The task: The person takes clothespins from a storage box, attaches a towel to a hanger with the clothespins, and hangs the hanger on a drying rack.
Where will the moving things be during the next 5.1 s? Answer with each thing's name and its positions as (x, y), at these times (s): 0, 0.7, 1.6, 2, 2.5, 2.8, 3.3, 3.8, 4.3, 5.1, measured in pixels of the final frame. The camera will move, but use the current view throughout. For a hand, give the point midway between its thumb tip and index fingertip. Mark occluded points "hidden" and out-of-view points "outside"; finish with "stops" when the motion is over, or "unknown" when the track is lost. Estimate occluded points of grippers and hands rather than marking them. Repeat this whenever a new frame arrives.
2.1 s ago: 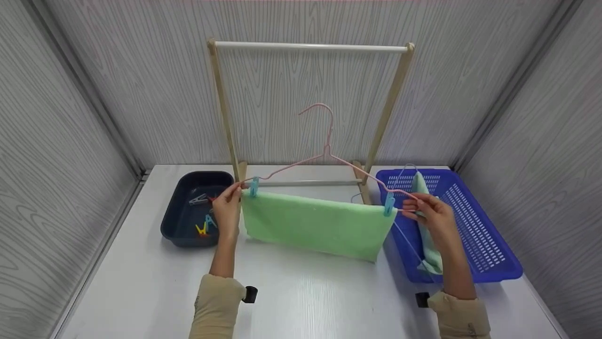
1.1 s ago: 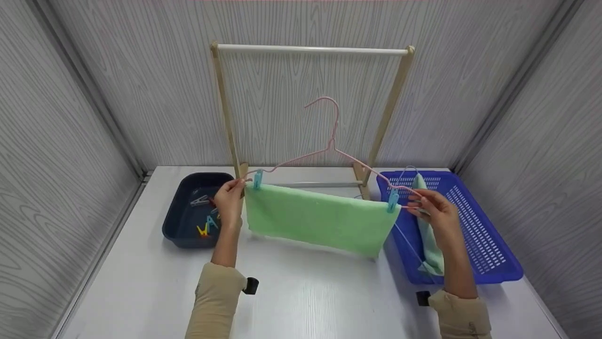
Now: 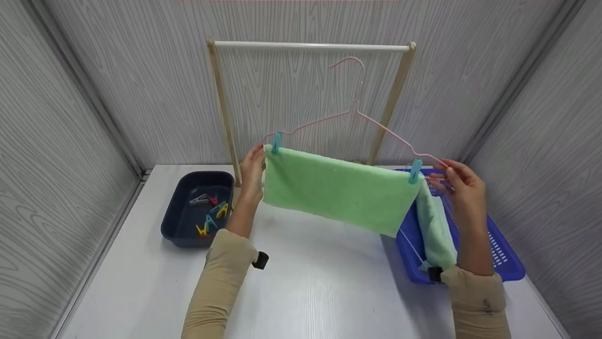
pink hanger with clipped green towel: (340, 185) (358, 163) (360, 164) (358, 163) (354, 162) (354, 162) (348, 162) (349, 157) (355, 148) (347, 147)
left hand: (259, 142) (275, 118) (278, 121) (278, 122) (277, 119) (277, 120) (275, 130) (266, 155) (257, 179) (239, 186)
right hand: (440, 160) (465, 135) (463, 136) (455, 138) (451, 142) (448, 142) (440, 148) (428, 153) (426, 154) (459, 169)

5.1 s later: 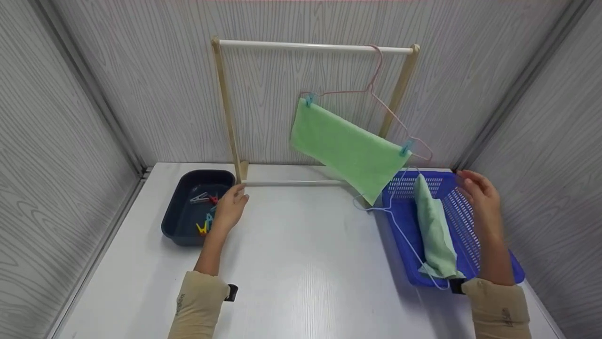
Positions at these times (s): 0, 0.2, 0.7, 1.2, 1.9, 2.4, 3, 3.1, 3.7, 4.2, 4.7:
yellow clothespin: (202, 229) (202, 229) hidden hidden hidden hidden hidden hidden hidden (204, 217) (201, 214)
left hand: (241, 185) (230, 188) (211, 196) (202, 202) (200, 207) (198, 214) (201, 222) (201, 221) (200, 222) (202, 217) (203, 212)
right hand: (460, 172) (481, 189) (502, 229) (496, 237) stops

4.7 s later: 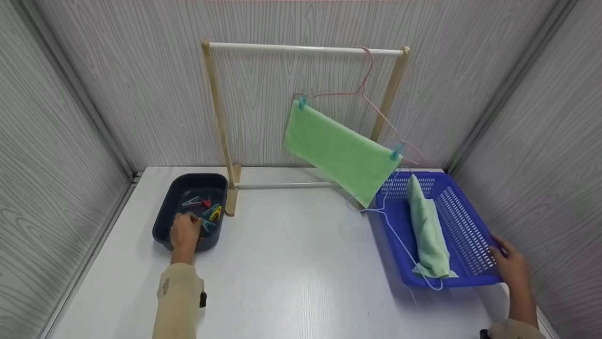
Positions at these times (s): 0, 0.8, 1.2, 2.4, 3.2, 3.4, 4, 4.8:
yellow clothespin: (193, 218) (192, 214) (195, 214) (202, 206) (212, 198) (213, 197) (217, 199) (230, 197)
left hand: (195, 216) (194, 207) (197, 208) (211, 197) (213, 188) (214, 188) (216, 189) (229, 186)

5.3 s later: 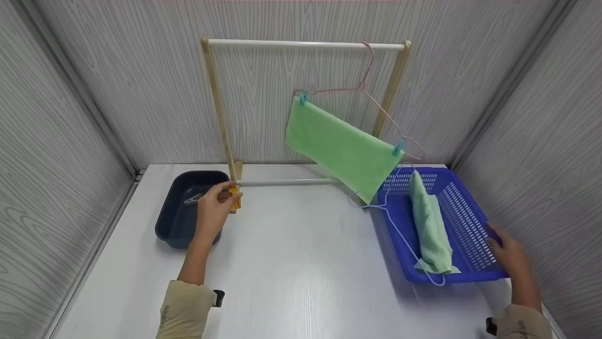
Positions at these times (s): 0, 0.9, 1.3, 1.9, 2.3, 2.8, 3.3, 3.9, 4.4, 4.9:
right hand: (484, 225) (483, 218) (467, 215) (442, 226) (434, 240) (423, 262) (419, 269) (445, 254) (466, 245) (482, 241)

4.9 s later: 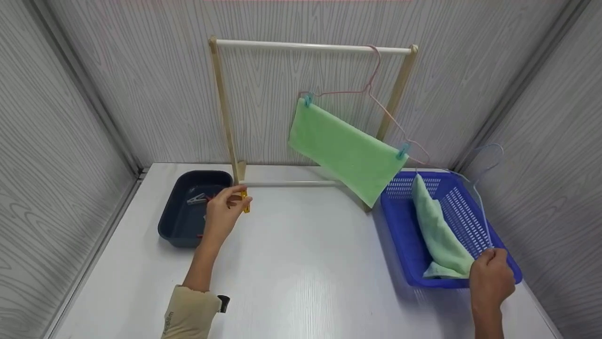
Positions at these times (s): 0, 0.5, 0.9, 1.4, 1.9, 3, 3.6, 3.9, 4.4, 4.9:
blue hanger with draped pale green towel: (442, 230) (449, 229) (453, 229) (450, 233) (450, 238) (456, 246) (444, 229) (433, 217) (415, 211) (401, 206)
right hand: (486, 247) (499, 244) (511, 250) (524, 261) (527, 270) (550, 282) (533, 249) (518, 231) (495, 217) (478, 211)

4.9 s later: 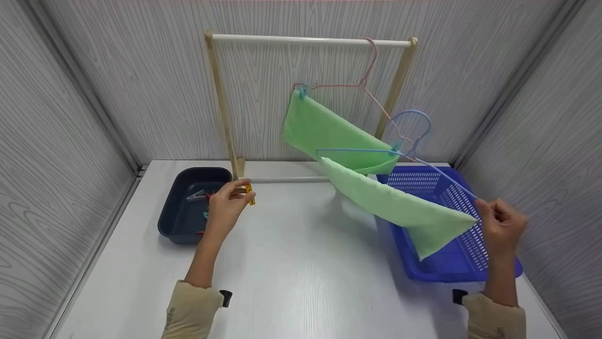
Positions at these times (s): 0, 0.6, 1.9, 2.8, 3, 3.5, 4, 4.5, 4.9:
blue hanger with draped pale green towel: (401, 201) (389, 201) (340, 205) (334, 211) stops
yellow clothespin: (250, 193) (256, 190) (261, 184) (263, 184) (264, 183) (265, 183) (261, 184) (258, 187) (255, 190)
left hand: (249, 183) (253, 181) (257, 177) (260, 180) (260, 178) (261, 178) (253, 177) (253, 181) (253, 183)
right hand: (478, 204) (465, 202) (420, 186) (410, 187) (411, 187) (412, 188) (414, 189) stops

